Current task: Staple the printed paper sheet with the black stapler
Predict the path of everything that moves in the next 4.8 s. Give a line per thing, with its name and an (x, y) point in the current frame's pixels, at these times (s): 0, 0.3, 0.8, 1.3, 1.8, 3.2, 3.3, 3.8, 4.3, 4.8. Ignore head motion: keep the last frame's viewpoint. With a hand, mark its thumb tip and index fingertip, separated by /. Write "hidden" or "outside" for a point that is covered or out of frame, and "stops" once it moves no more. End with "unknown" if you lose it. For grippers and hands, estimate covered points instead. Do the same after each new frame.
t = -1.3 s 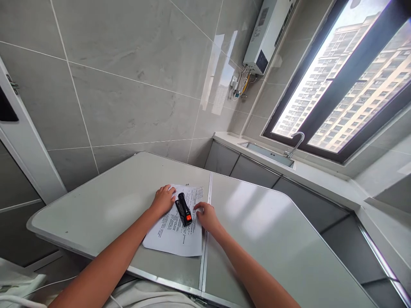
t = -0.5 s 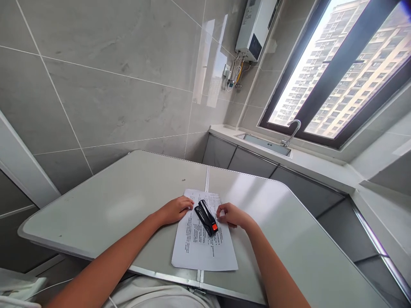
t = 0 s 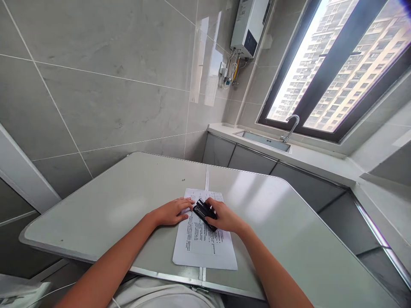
black stapler with orange button: (205, 214) (203, 209) (203, 209) (204, 209) (203, 209) (197, 203) (199, 202) (200, 210) stops
left hand: (188, 217)/(195, 212) (190, 218)/(196, 205) (190, 216)/(196, 208) (190, 215)/(196, 209) (188, 213)/(192, 209) (183, 194)/(190, 193) (184, 196)/(190, 194) (184, 189)/(184, 190) (191, 205)/(189, 199) (191, 203)/(186, 201)
right hand: (207, 220)/(207, 212) (209, 212)/(203, 204) (207, 211)/(201, 204) (212, 208)/(207, 206) (214, 211)/(208, 207) (203, 206)/(193, 204) (204, 206)/(193, 204) (202, 216)/(201, 209) (196, 212)/(189, 204) (208, 199)/(203, 199)

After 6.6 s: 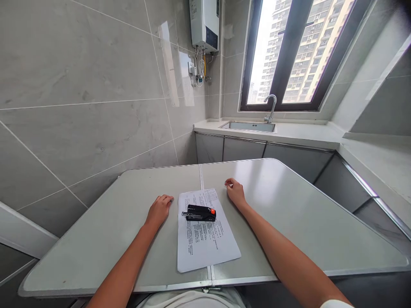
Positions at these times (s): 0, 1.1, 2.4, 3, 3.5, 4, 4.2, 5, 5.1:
black stapler with orange button: (200, 213) (199, 213) (198, 212) (195, 217) (205, 197) (226, 193) (226, 197) (216, 198) (216, 198)
left hand: (169, 202)/(174, 200) (183, 212)/(185, 207) (180, 214)/(183, 216) (187, 217)/(185, 217) (182, 206)/(185, 201) (182, 210)/(185, 203) stops
right hand: (228, 186)/(224, 182) (198, 210)/(196, 205) (196, 217)/(196, 213) (193, 221)/(191, 215) (205, 198)/(203, 193) (225, 194)/(222, 191) (224, 200)/(220, 197) (215, 201)/(206, 193) (215, 201)/(206, 193)

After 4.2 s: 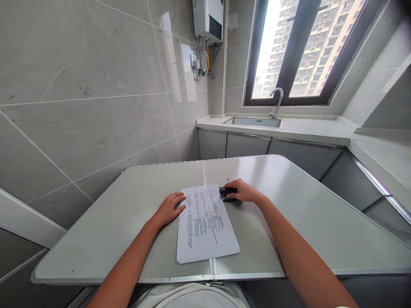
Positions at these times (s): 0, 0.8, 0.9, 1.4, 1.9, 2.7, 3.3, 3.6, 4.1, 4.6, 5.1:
black stapler with orange button: (229, 193) (218, 194) (218, 194) (216, 194) (216, 195) (215, 195) (214, 191) (197, 212) (235, 212) (240, 212) (240, 212)
printed paper sheet: (204, 223) (204, 223) (204, 223) (204, 223) (204, 223) (204, 223) (204, 223) (204, 223) (245, 226) stops
right hand: (227, 196)/(223, 193) (218, 197)/(209, 189) (217, 197)/(209, 189) (214, 195)/(207, 190) (214, 196)/(207, 192) (215, 197)/(208, 194) (214, 192)/(212, 185) (200, 218)/(198, 213) (235, 216)/(233, 212) (244, 181)/(247, 187) (251, 183)/(254, 187)

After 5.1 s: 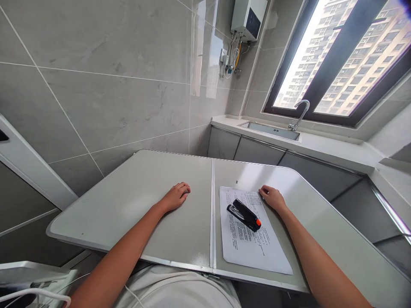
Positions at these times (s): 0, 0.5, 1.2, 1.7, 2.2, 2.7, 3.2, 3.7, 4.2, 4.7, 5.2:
black stapler with orange button: (245, 215) (245, 215) (227, 215) (201, 210) (182, 201) stops
printed paper sheet: (250, 230) (251, 230) (230, 230) (202, 225) (179, 217) stops
left hand: (186, 194)/(190, 194) (186, 194)/(191, 195) (186, 195)/(190, 195) (188, 194)/(191, 193) (172, 190)/(178, 186) (175, 189)/(178, 187) (171, 186)/(172, 183) (170, 184)/(169, 181) (170, 182)/(175, 180) (170, 183)/(176, 181) (169, 182)/(173, 182)
right hand: (260, 190)/(261, 195) (238, 190)/(236, 188) (219, 189)/(221, 181) (197, 185)/(200, 177) (189, 180)/(191, 171) (198, 190)/(200, 183) (202, 200)/(201, 201) (202, 201)/(199, 201) (205, 198)/(202, 199) (206, 196)/(205, 193) (202, 203)/(200, 201)

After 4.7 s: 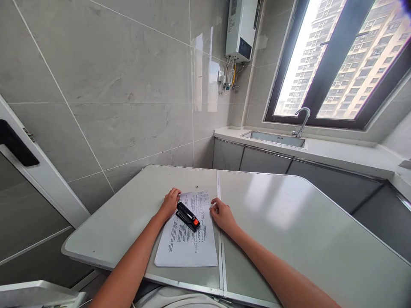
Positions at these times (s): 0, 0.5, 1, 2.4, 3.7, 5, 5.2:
black stapler with orange button: (188, 217) (188, 217) (197, 220) (210, 216) (215, 216) (210, 212) (210, 212)
printed paper sheet: (189, 230) (188, 230) (197, 234) (215, 234) stops
left hand: (177, 197)/(182, 195) (176, 195)/(179, 196) (178, 197)/(181, 195) (200, 220)/(203, 213) (201, 222)/(201, 217) (197, 201)/(203, 203) (197, 204)/(203, 204)
right hand: (213, 209)/(211, 206) (209, 217)/(207, 214) (219, 222)/(215, 223) (217, 221)/(211, 215) (228, 215)/(230, 217) (216, 218)/(204, 215) (216, 218)/(204, 216)

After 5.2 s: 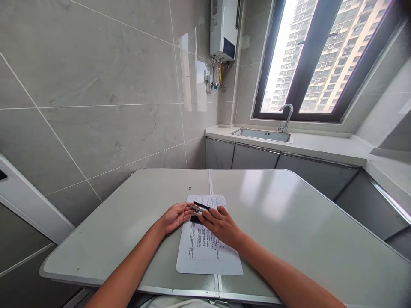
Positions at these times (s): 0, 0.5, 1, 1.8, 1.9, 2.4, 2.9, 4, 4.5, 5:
black stapler with orange button: (202, 213) (209, 211) (205, 220) (200, 218) (199, 218) (207, 220) (207, 220) (207, 220) (206, 220) (209, 212)
small strip of staples: (189, 187) (189, 187) (189, 187) (189, 187) (189, 187) (189, 187) (189, 187) (234, 190) stops
left hand: (189, 206)/(195, 205) (185, 200)/(187, 199) (189, 203)/(194, 199) (197, 228)/(195, 226) (196, 227)/(196, 224) (176, 200)/(178, 203) (180, 195)/(186, 190) (186, 203)/(187, 205) (188, 208)/(189, 207) (190, 209)/(191, 208)
right hand: (208, 219)/(196, 218) (210, 215)/(208, 208) (207, 225)/(205, 218) (197, 227)/(190, 227) (199, 225)/(190, 226) (233, 200)/(233, 202) (235, 198)/(232, 192) (239, 198)/(235, 193) (208, 220)/(205, 213) (209, 216)/(208, 209)

